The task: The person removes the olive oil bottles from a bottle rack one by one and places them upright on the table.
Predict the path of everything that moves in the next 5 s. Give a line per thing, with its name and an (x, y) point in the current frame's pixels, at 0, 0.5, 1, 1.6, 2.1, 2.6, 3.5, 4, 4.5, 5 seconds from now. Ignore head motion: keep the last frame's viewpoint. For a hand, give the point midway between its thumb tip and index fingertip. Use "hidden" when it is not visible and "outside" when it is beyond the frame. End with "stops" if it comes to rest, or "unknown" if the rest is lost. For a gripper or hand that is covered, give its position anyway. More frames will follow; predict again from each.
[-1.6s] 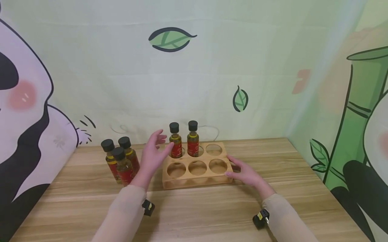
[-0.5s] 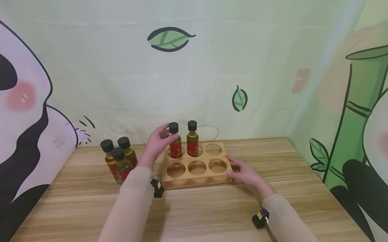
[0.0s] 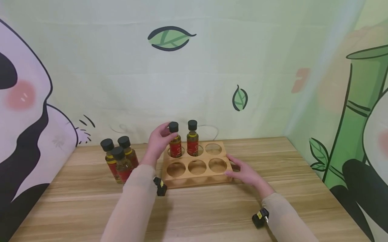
olive oil bottle with red label and black cap: (175, 141) (176, 140) (177, 136) (173, 140) (165, 150) (153, 158) (127, 171) (110, 178) (108, 177) (109, 175)
left hand: (175, 127) (176, 126) (176, 119) (172, 122) (164, 130) (151, 137) (126, 149) (110, 156) stops

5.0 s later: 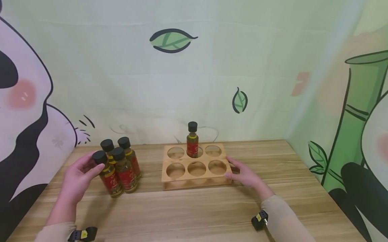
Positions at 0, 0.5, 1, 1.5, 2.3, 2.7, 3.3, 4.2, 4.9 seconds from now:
left hand: (109, 155) (110, 155) (106, 156) (99, 156) (107, 154) (128, 154) (158, 157) (182, 144) (186, 131)

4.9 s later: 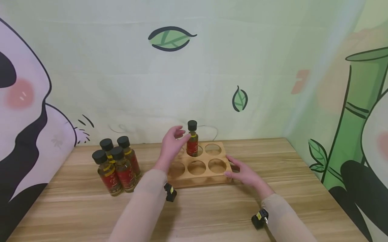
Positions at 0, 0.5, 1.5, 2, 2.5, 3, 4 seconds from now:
olive oil bottle with red label and black cap: (192, 140) (192, 140) (191, 139) (192, 135) (194, 138) (191, 148) (169, 165)
left hand: (185, 130) (190, 125) (189, 124) (190, 118) (192, 120) (189, 128) (167, 143)

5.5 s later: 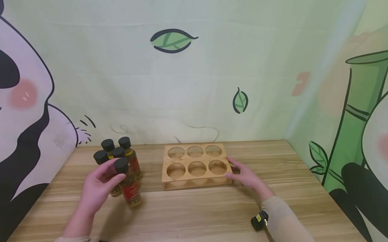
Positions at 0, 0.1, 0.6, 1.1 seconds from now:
olive oil bottle with red label and black cap: (129, 184) (128, 185) (119, 187) (117, 187)
left hand: (127, 163) (125, 164) (118, 166) (115, 166)

